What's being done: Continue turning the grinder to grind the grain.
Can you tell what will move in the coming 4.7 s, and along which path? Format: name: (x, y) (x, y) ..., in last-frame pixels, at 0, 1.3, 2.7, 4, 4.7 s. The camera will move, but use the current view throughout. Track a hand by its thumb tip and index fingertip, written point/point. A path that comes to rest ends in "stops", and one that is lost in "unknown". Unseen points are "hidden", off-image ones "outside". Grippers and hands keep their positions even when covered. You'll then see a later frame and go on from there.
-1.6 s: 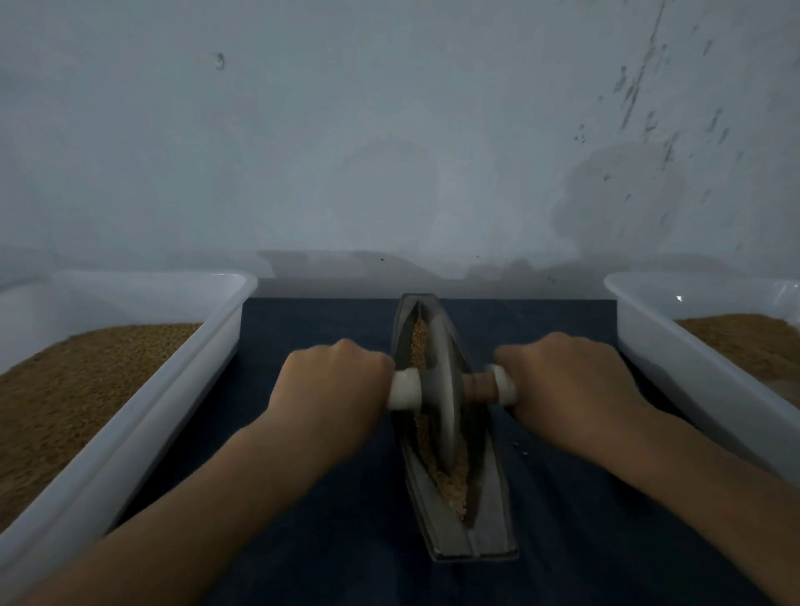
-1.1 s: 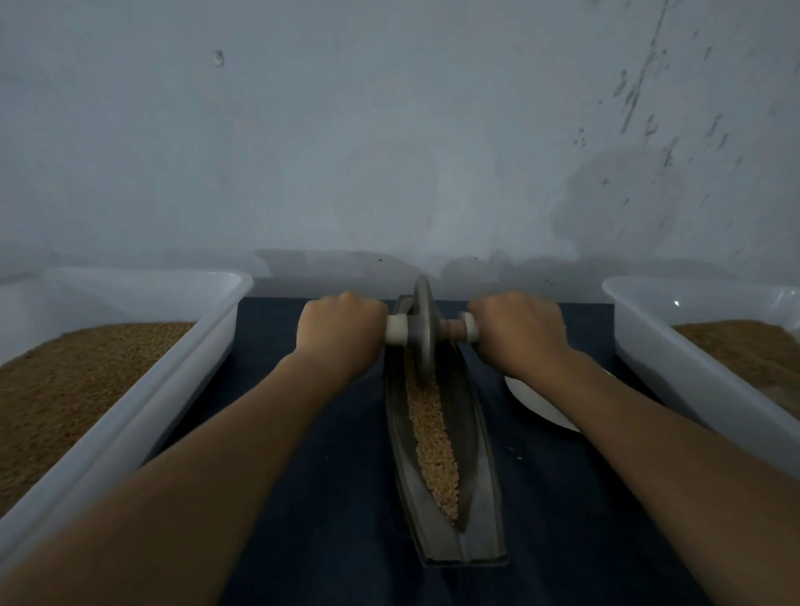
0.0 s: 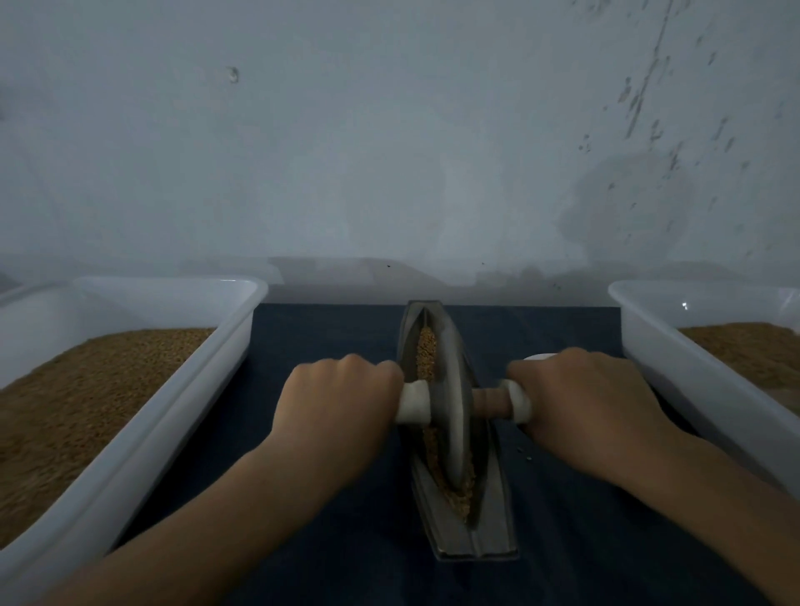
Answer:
metal grinding wheel with white-wrapped handles: (455, 401) (438, 351) (439, 332) (450, 382) (462, 405)
left hand: (376, 406)/(374, 393) (377, 356)/(376, 350) (379, 331)/(382, 327) (377, 376)/(379, 368) (380, 396)/(381, 383)
right hand: (528, 414)/(543, 408) (494, 360)/(505, 356) (487, 343)/(491, 340) (509, 389)/(520, 384) (528, 416)/(542, 411)

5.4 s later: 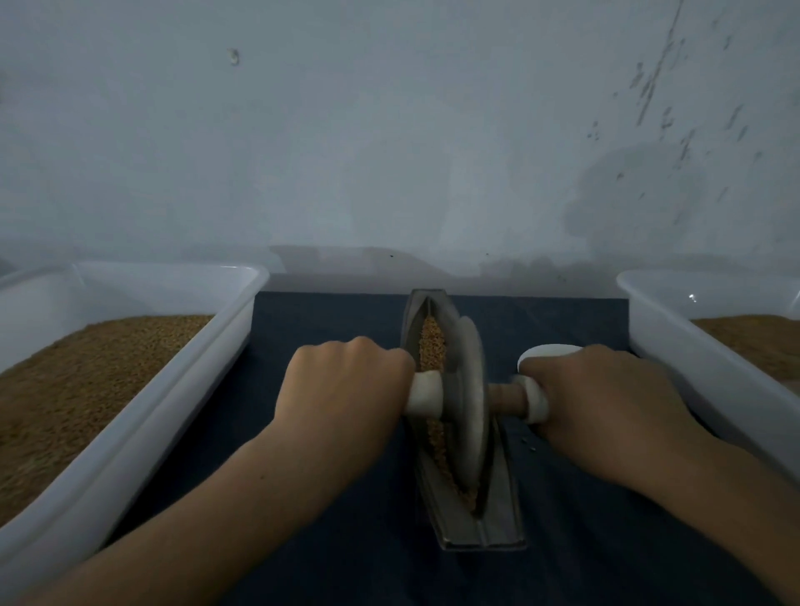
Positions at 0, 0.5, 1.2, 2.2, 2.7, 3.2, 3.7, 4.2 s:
metal grinding wheel with white-wrapped handles: (469, 397) (438, 336) (440, 332) (452, 391) (440, 319) (451, 366) (455, 375) (441, 321)
left hand: (377, 389)/(381, 379) (381, 344)/(379, 339) (381, 330)/(380, 328) (375, 403)/(374, 384) (381, 319)/(382, 314) (383, 362)/(382, 357) (380, 375)/(381, 366) (380, 317)/(382, 314)
right hand: (540, 414)/(557, 406) (500, 349)/(508, 348) (497, 340)/(500, 339) (532, 405)/(546, 398) (498, 328)/(499, 327) (517, 377)/(529, 372) (526, 390)/(540, 385) (498, 331)/(497, 328)

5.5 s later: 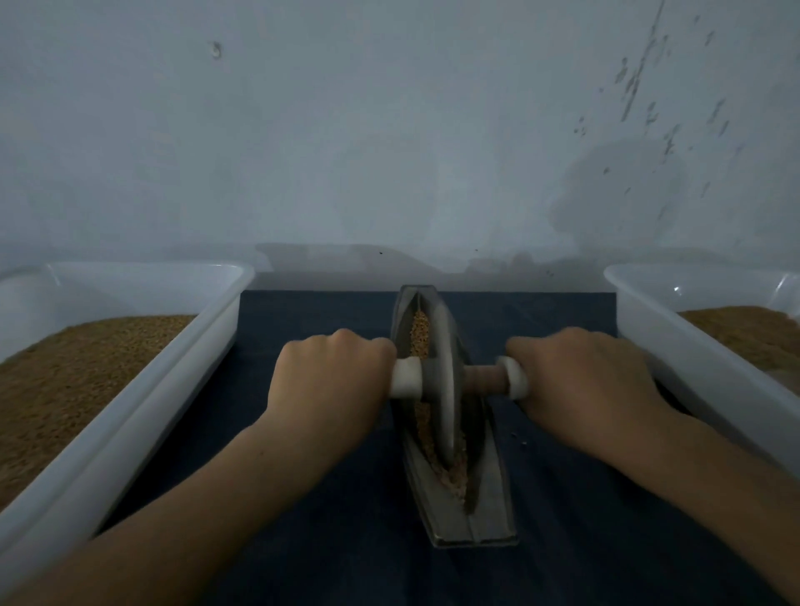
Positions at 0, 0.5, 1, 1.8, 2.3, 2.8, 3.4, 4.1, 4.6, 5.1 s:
metal grinding wheel with white-wrapped handles: (448, 379) (443, 358) (428, 322) (427, 320) (447, 379) (438, 350) (428, 311) (436, 326) (462, 392) (430, 342)
left hand: (366, 374)/(368, 365) (374, 354)/(375, 346) (371, 323)/(371, 319) (371, 324)/(370, 319) (370, 377)/(368, 369) (373, 353)/(373, 344) (372, 314)/(373, 309) (373, 321)/(373, 316) (357, 402)/(364, 379) (369, 346)/(366, 338)
right hand: (524, 386)/(532, 377) (506, 369)/(522, 367) (493, 325)/(493, 324) (492, 323)/(494, 325) (526, 384)/(538, 383) (506, 361)/(519, 360) (491, 320)/(492, 319) (489, 333)/(494, 330) (537, 403)/(550, 400) (501, 345)/(501, 343)

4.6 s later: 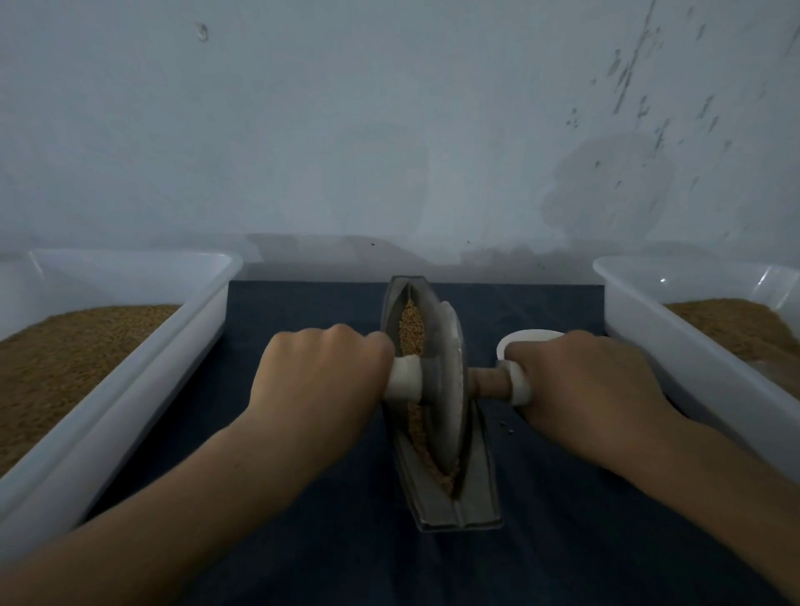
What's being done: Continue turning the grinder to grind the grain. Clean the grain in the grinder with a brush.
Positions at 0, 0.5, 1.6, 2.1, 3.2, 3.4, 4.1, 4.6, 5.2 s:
metal grinding wheel with white-wrapped handles: (450, 381) (420, 332) (395, 322) (325, 301) (318, 301) (316, 300) (312, 296) (315, 298) (321, 298)
orange-handled brush: hidden (623, 452) (623, 452) (581, 392) (407, 300) (411, 340) (431, 325) (479, 377) (455, 364)
left hand: (346, 391)/(353, 368) (359, 336)/(355, 327) (361, 354)/(352, 357) (328, 355)/(318, 366) stops
right hand: (524, 391)/(536, 388) (490, 335)/(490, 333) (614, 391)/(610, 332) (577, 423)/(587, 383) (429, 313)/(427, 311) (420, 352)/(420, 359) (422, 325)/(427, 341) (460, 312)/(494, 364) (441, 299)/(477, 347)

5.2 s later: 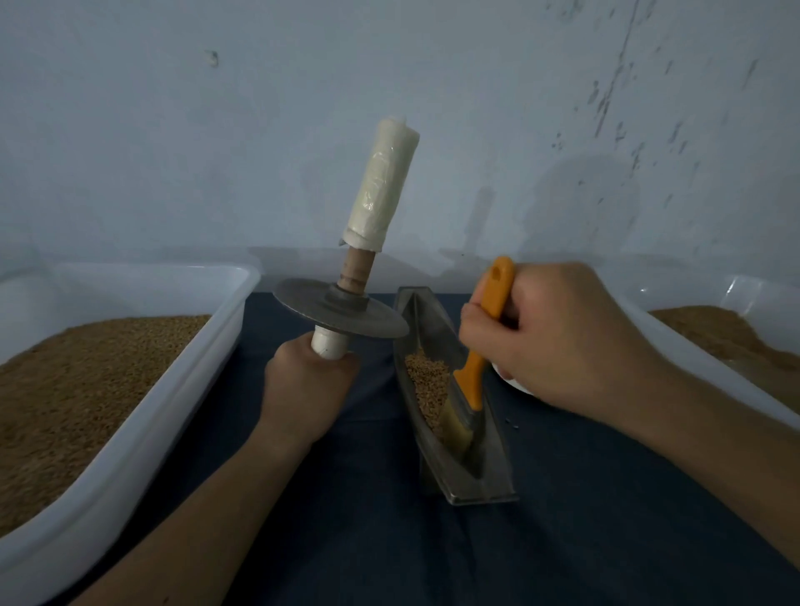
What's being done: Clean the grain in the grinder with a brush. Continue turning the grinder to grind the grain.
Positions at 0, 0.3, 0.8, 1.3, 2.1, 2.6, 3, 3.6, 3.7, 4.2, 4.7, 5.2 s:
metal grinding wheel with white-wrapped handles: (341, 307) (342, 307) (345, 307) (359, 315) (453, 358) (446, 361) (443, 363) (431, 334) (440, 345) (443, 348) (453, 378) (427, 327)
orange-handled brush: (475, 362) (468, 335) (581, 297) (580, 386) (588, 427) stops
left hand: (348, 359)/(336, 369) (346, 358)/(335, 369) (348, 358)/(338, 366) (361, 361)/(351, 369) (384, 362)/(386, 357) (383, 365)/(383, 354) (378, 376)/(375, 364) (368, 348)/(364, 338) (375, 353)/(368, 345) (370, 339)/(368, 335) (369, 381)/(365, 372) (373, 336)/(368, 333)
right hand: (463, 306)/(495, 347) (465, 282)/(497, 318) (623, 248)/(603, 280) (582, 418)/(559, 368) (515, 353)/(513, 343) (485, 367)/(490, 353) (500, 369)/(509, 360) (476, 335)/(482, 329) (481, 349)/(493, 342) (478, 357)/(489, 349) (509, 392)/(518, 375) (473, 330)/(480, 325)

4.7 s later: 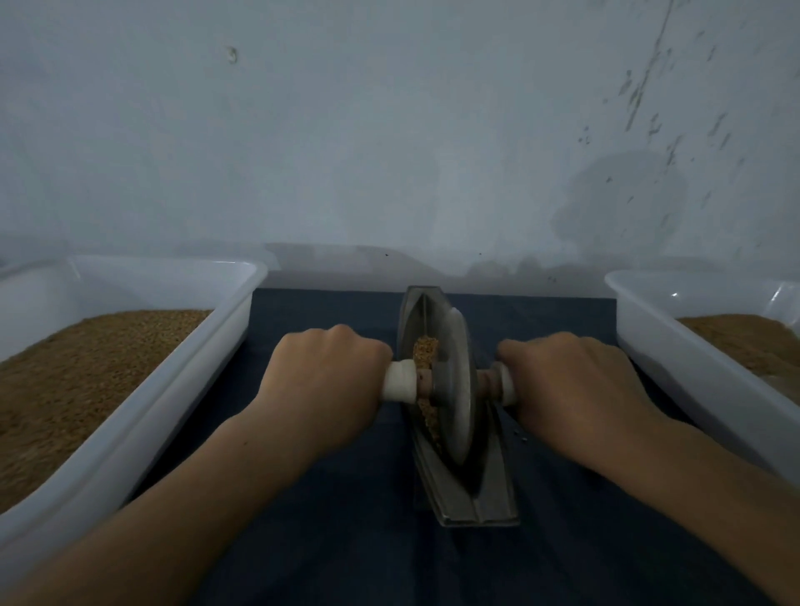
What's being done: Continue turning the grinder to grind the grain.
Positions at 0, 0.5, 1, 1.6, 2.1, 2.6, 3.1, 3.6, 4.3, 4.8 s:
metal grinding wheel with white-wrapped handles: (456, 384) (434, 328) (451, 349) (454, 378) (450, 363) (434, 322) (450, 361) (456, 383) (457, 378) (433, 322)
left hand: (369, 383)/(363, 374) (377, 336)/(372, 333) (381, 340)/(376, 336) (376, 377)/(367, 370) (377, 367)/(370, 360) (377, 322)/(373, 321) (380, 348)/(377, 343) (379, 385)/(377, 373) (383, 373)/(384, 362) (379, 321)/(379, 318)
right hand: (517, 401)/(526, 384) (483, 334)/(490, 329) (494, 361)/(510, 357) (528, 400)/(532, 381) (510, 377)/(518, 369) (483, 325)/(488, 322) (503, 362)/(508, 352) (521, 401)/(530, 385) (514, 392)/(525, 385) (480, 324)/(483, 321)

